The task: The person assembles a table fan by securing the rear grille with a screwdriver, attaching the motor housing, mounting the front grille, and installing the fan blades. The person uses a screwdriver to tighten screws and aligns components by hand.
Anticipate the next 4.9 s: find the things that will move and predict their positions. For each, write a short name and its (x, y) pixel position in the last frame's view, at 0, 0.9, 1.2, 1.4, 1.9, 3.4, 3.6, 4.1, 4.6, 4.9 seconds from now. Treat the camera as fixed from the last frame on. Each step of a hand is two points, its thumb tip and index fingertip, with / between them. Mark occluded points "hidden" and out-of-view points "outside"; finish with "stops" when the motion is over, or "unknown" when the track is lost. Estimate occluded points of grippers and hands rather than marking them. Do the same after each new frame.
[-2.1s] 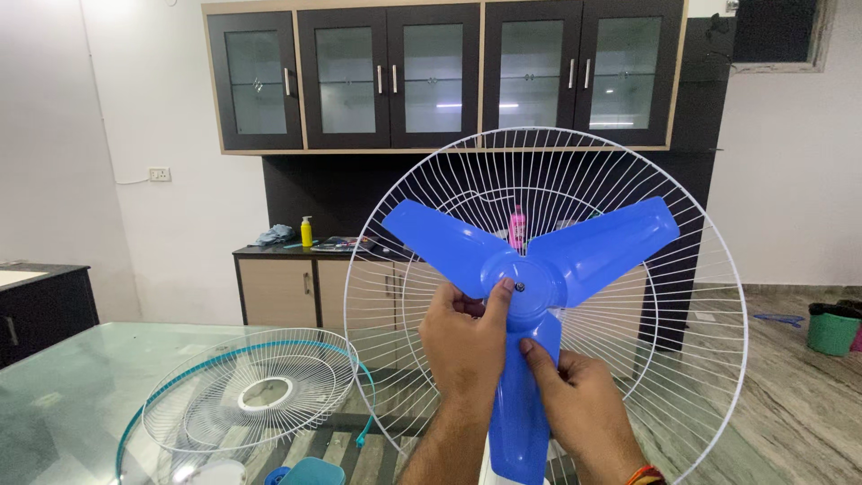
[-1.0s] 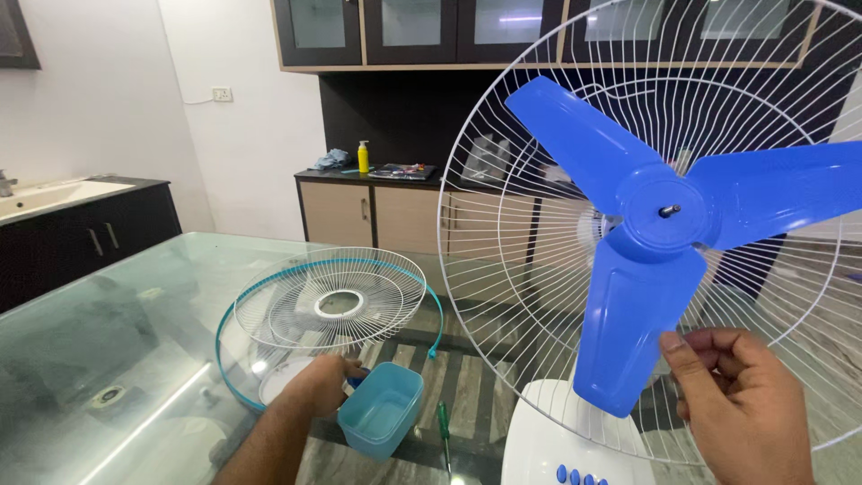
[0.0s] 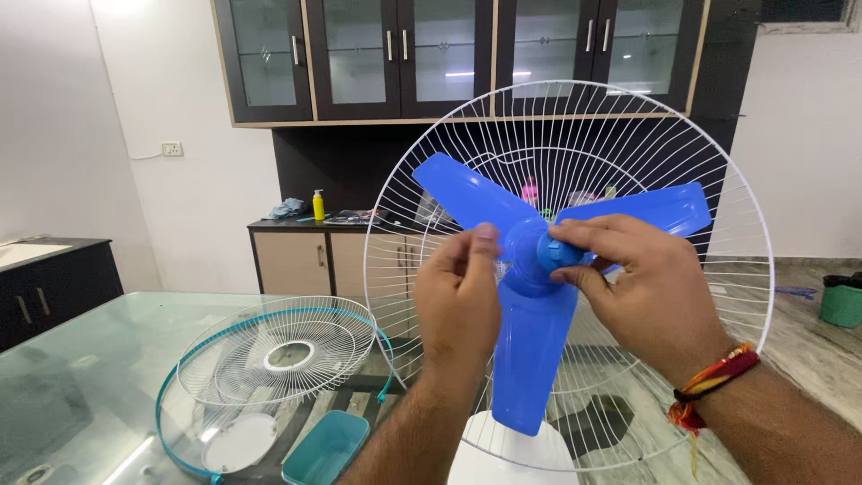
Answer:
blue three-blade fan propeller: (536, 256) (544, 248) stops
left hand: (493, 237)/(496, 241) (514, 243)/(502, 245) (531, 242)/(519, 247) (523, 237)/(518, 236) (520, 239)/(525, 229) (518, 246)/(521, 235) (517, 245)/(523, 236) (518, 243)/(523, 239) (517, 235)/(514, 247) (507, 240)/(507, 242)
right hand: (553, 277)/(549, 232) (552, 263)/(546, 236) (541, 275)/(555, 236) (551, 262)/(550, 236) (555, 268)/(536, 243) (553, 279)/(568, 212) (559, 287)/(554, 217) (550, 270)/(570, 218) (542, 269)/(557, 219) (551, 267)/(538, 225)

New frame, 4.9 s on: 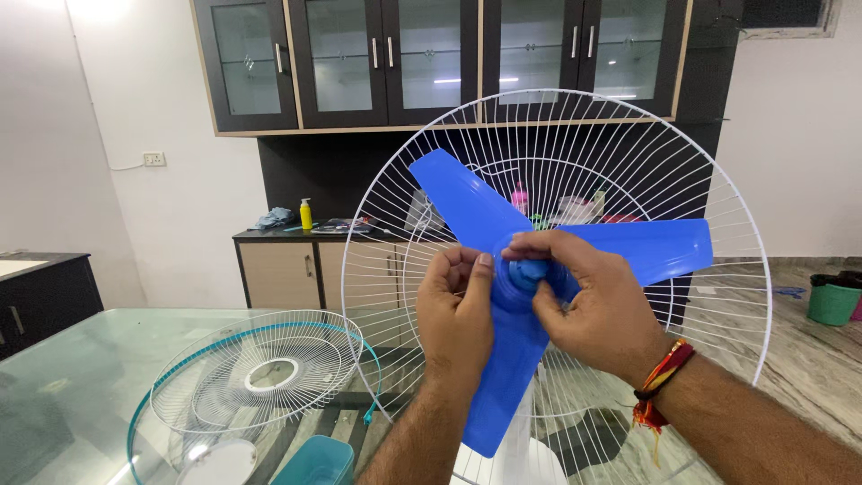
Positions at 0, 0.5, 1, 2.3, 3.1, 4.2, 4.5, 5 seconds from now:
left hand: (486, 260)/(486, 261) (499, 266)/(496, 268) (479, 267)/(479, 254) (486, 270)/(499, 292) (468, 310)/(469, 308) (405, 347)/(408, 335) (484, 344)/(461, 324) (471, 348)/(459, 318)
right hand: (530, 289)/(516, 245) (532, 300)/(524, 243) (518, 299)/(536, 224) (521, 291)/(548, 220) (521, 301)/(530, 242) (507, 292)/(530, 251) (525, 314)/(524, 262) (509, 302)/(545, 239)

